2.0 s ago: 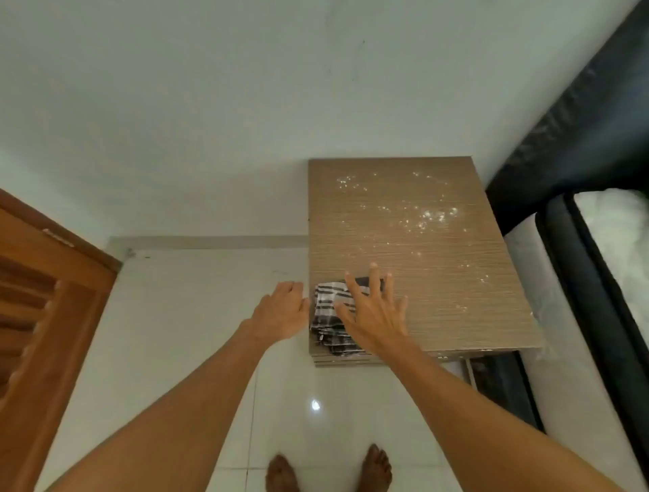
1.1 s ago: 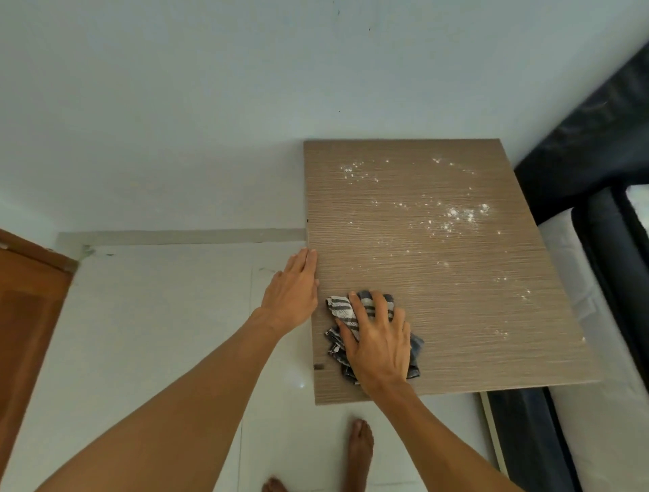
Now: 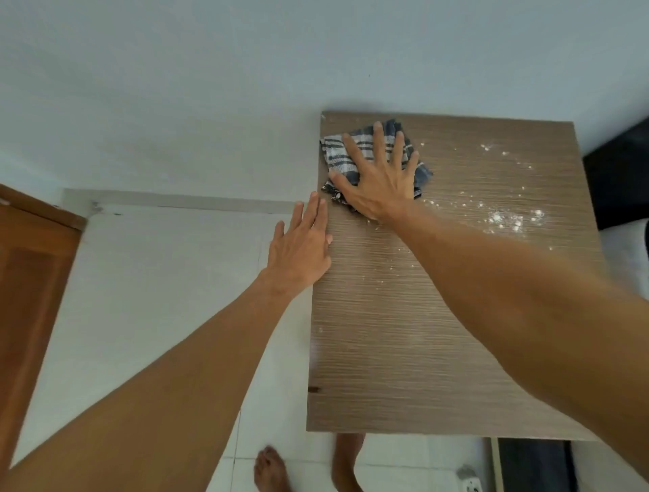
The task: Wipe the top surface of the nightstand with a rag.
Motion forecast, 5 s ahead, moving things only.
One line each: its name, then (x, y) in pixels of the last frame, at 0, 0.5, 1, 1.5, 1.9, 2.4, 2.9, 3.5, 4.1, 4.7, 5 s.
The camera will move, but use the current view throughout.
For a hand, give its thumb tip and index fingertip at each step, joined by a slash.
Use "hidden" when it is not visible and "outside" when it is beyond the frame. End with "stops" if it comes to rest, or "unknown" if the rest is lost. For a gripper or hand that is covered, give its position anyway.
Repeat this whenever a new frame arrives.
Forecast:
grey and white striped rag: (373, 165) (379, 277) (369, 365) (362, 432) (425, 283) (368, 133) (378, 127) (380, 141) (432, 218) (426, 352) (403, 402)
left hand: (326, 235)/(320, 196) (303, 285)/(309, 241) (311, 319)/(321, 269) (331, 327)/(336, 283) (360, 302)/(350, 253) (384, 272)/(369, 217) (385, 272)/(369, 215) (384, 272)/(370, 216) (385, 275)/(369, 213) (355, 335)/(361, 277) (349, 376)/(362, 313)
right hand: (331, 173)/(349, 135) (342, 291)/(348, 248) (336, 388)/(336, 341) (383, 489)/(328, 450) (434, 327)/(407, 284) (365, 159)/(349, 123) (362, 137)/(365, 121) (343, 148)/(358, 116) (400, 234)/(406, 191) (390, 370)/(399, 316) (382, 423)/(389, 378)

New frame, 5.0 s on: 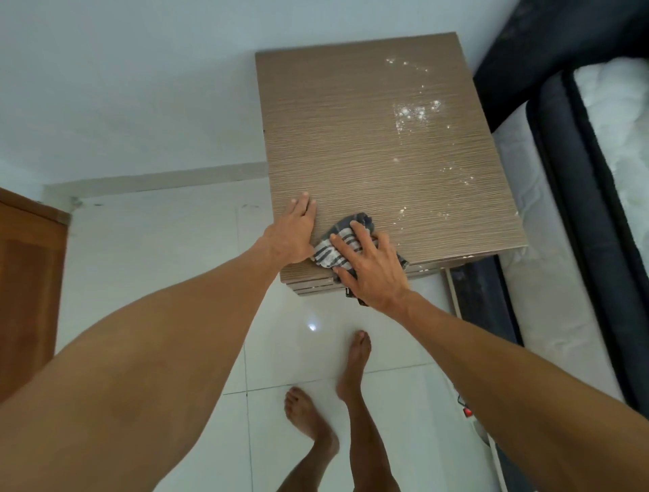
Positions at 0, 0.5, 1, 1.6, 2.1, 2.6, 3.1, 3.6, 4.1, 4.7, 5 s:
grey and white striped rag: (352, 254) (382, 243) (390, 93) (389, 70) (397, 141) (400, 221) (413, 268) (445, 110) (415, 63) (432, 119) (441, 173)
left hand: (309, 245)/(310, 196) (333, 233)/(329, 194) (368, 172)/(349, 130) (369, 170)/(349, 122) (366, 180)/(346, 136) (348, 222)/(342, 177) (358, 215)/(345, 177) (393, 163)/(376, 138) (390, 159)/(373, 138) (389, 156)/(375, 132) (387, 168)/(376, 144)
right hand: (338, 271)/(339, 241) (388, 269)/(368, 243) (384, 111)/(376, 83) (367, 83)/(373, 54) (373, 154)/(381, 122) (378, 236)/(385, 200) (428, 305)/(403, 269) (451, 136)/(440, 109) (407, 74)/(413, 43) (418, 134)/(418, 104) (424, 189)/(426, 156)

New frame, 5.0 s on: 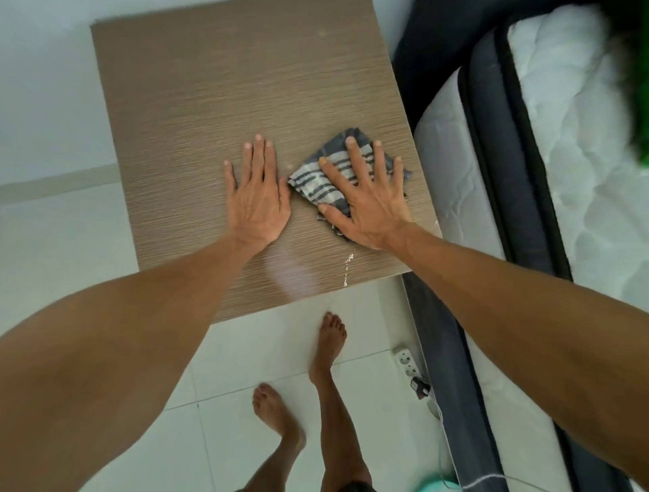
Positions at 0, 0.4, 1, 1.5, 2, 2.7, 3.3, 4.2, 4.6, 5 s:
grey and white striped rag: (345, 181) (352, 259) (436, 259) (384, 33) (356, 39) (407, 199) (420, 310) (462, 251) (383, 272) (253, 298)
left hand: (280, 178)/(265, 145) (288, 224)/(274, 189) (336, 211)/(320, 174) (338, 160)/(319, 131) (337, 162)/(318, 133) (328, 196)/(315, 165) (274, 304)/(265, 266) (287, 335)/(268, 297) (223, 357)/(201, 321) (155, 364)/(133, 330)
right hand: (324, 204)/(326, 158) (339, 287)/(341, 245) (443, 273)/(449, 244) (390, 38)/(400, 17) (334, 52)/(348, 12) (384, 215)/(399, 172) (415, 330)/(424, 291) (455, 267)/(477, 236) (357, 284)/(374, 248) (222, 324)/(229, 280)

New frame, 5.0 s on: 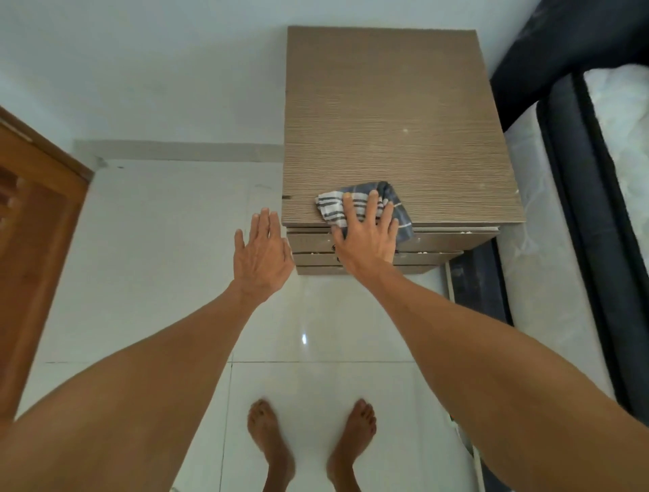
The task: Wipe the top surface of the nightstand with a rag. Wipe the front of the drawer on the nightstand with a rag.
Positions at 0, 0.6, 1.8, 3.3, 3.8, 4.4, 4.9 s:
grey and white striped rag: (365, 210) (380, 186) (292, 136) (315, 207) (355, 272) (435, 238) (369, 243)
left hand: (281, 239)/(270, 211) (298, 221)/(293, 195) (318, 219)/(305, 191) (256, 241)/(250, 199) (282, 266)/(277, 234) (293, 245)/(285, 223) (289, 243)/(288, 227)
right hand: (335, 225)/(350, 193) (383, 206)/(377, 181) (280, 135)/(285, 127) (305, 228)/(295, 208) (361, 280)/(361, 267) (427, 247)/(440, 234) (349, 245)/(372, 226)

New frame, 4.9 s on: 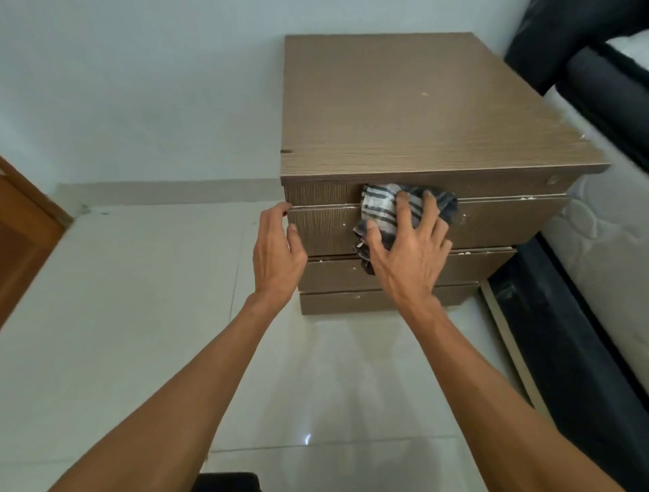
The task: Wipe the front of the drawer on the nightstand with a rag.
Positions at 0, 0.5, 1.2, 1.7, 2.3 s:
grey and white striped rag: (400, 218) (347, 218) (361, 212) (439, 215) (562, 219)
left hand: (290, 227)/(288, 205) (282, 228)/(288, 203) (288, 242)/(297, 205) (311, 245)/(323, 206) (311, 243)/(323, 206)
right hand: (372, 221)/(400, 197) (318, 224)/(343, 198) (346, 233)/(346, 203) (419, 228)/(445, 189) (567, 229)/(586, 219)

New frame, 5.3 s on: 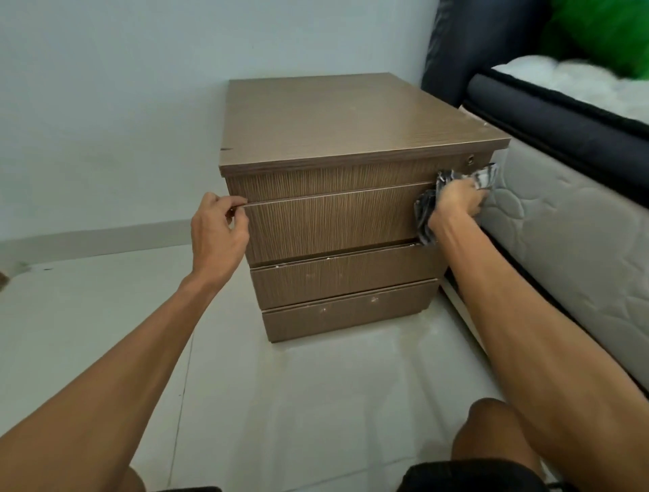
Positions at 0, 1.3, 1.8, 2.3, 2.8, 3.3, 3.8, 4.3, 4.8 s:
grey and white striped rag: (449, 198) (312, 272) (279, 277) (351, 268) (440, 255) (395, 271) (312, 286) (424, 273) (443, 269)
middle wooden drawer: (353, 274) (354, 273) (360, 282) (362, 286) (354, 286) (362, 288) stops
left hand: (238, 206)/(241, 197) (250, 274)/(252, 270) (259, 280)/(255, 275) (249, 277)/(255, 278) (250, 277)/(254, 277) (250, 277)/(255, 281) (251, 275)/(255, 283) stops
right hand: (470, 180)/(479, 189) (318, 289)/(296, 273) (273, 289)/(263, 263) (336, 284)/(336, 257) (434, 266)/(437, 240) (388, 285)/(395, 253) (313, 311)/(286, 297) (430, 292)/(401, 273) (445, 269)/(472, 267)

